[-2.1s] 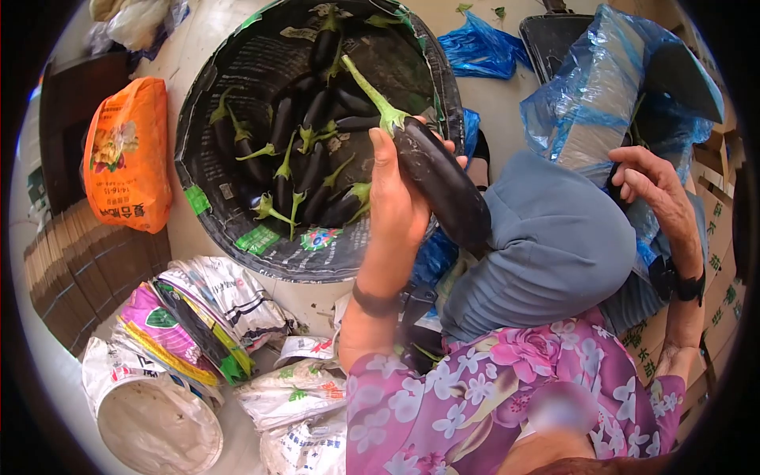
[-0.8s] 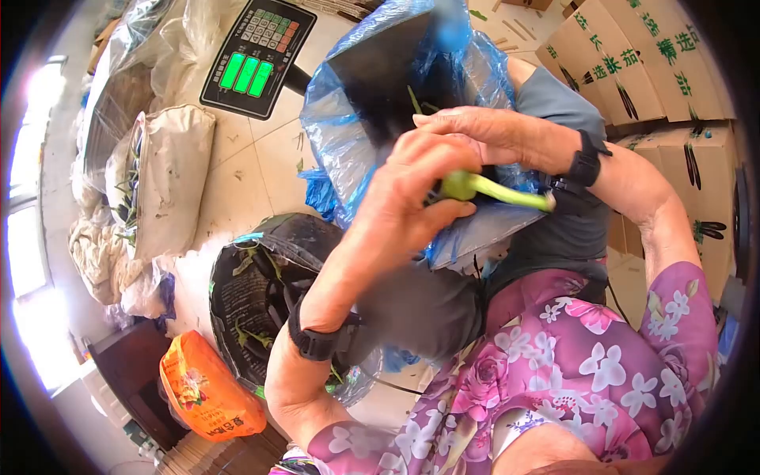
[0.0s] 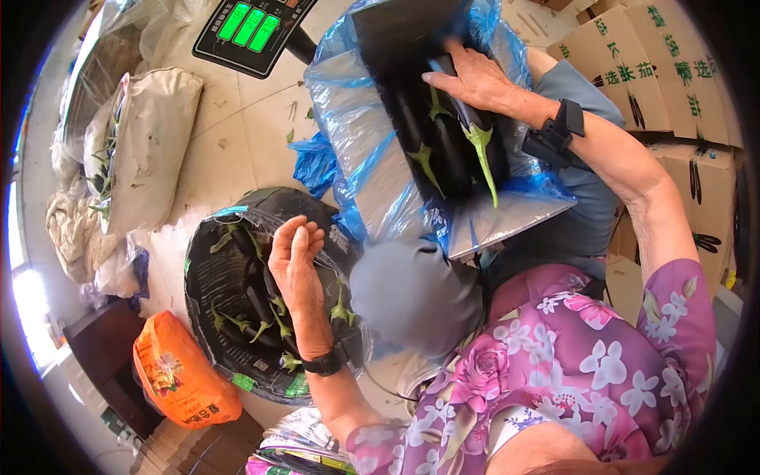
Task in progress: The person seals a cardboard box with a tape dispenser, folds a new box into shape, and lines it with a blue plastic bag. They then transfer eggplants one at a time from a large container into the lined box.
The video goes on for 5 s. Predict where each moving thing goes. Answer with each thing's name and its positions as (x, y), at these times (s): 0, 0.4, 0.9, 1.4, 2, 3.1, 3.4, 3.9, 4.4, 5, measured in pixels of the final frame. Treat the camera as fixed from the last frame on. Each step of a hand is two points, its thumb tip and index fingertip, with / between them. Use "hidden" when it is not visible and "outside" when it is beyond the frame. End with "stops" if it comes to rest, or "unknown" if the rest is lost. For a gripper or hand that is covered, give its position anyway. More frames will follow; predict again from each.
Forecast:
dark purple eggplant with long green stem: (470, 104) (471, 97) (489, 84) (506, 77) (467, 106) (468, 105) (459, 106) (437, 87) (441, 96) (442, 83)
left hand: (300, 229)/(301, 218) (311, 253)/(311, 244) (313, 268)/(312, 259) (423, 158)/(434, 150) (433, 128)/(424, 118) (406, 112)/(395, 109) (402, 103)/(388, 100) (439, 115)/(445, 115) (460, 123)/(443, 119) (227, 154)/(242, 132)
right hand: (427, 81)/(447, 45) (440, 85)/(441, 47) (468, 80)/(472, 33) (486, 62)/(497, 27) (445, 100)/(462, 55) (447, 96)/(460, 54) (437, 99)/(453, 57) (415, 74)/(436, 36) (449, 95)/(439, 61) (471, 118)/(431, 95)

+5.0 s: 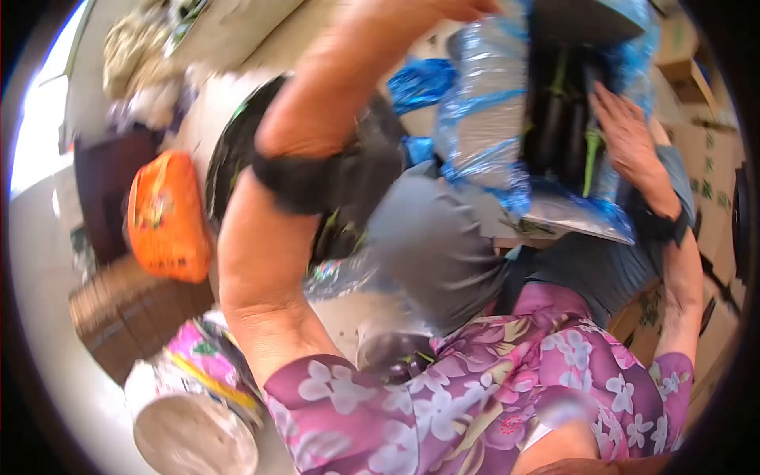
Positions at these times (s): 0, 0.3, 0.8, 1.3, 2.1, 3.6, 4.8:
dark purple eggplant with long green stem: hidden (379, 212) (379, 212) (378, 195) (599, 64) (592, 82) (592, 82)
dark purple eggplant with long green stem: hidden (334, 245) (334, 245) (334, 245) hidden (351, 222) (625, 53)
left hand: outside (258, 203)/(259, 194) (337, 225)/(330, 217) (387, 204)/(372, 187) (616, 59)/(572, 20) (369, 219)/(364, 208) (596, 126)/(618, 112)
right hand: (613, 132)/(596, 93) (613, 142)/(597, 95) (623, 142)/(609, 98) (616, 142)/(604, 100) (622, 135)/(619, 84) (616, 143)/(580, 87) (621, 148)/(612, 90)

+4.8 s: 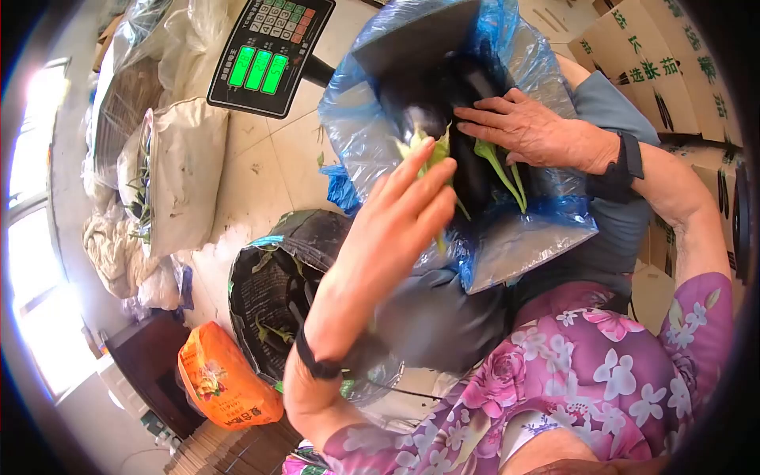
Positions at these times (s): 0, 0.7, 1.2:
dark purple eggplant with long green stem: (422, 128) (424, 135) (410, 142)
left hand: (434, 222)/(445, 193) (446, 215)/(442, 202) (356, 226)/(349, 194)
right hand: (512, 157)/(464, 124) (505, 163)/(463, 134) (530, 155)/(500, 118)

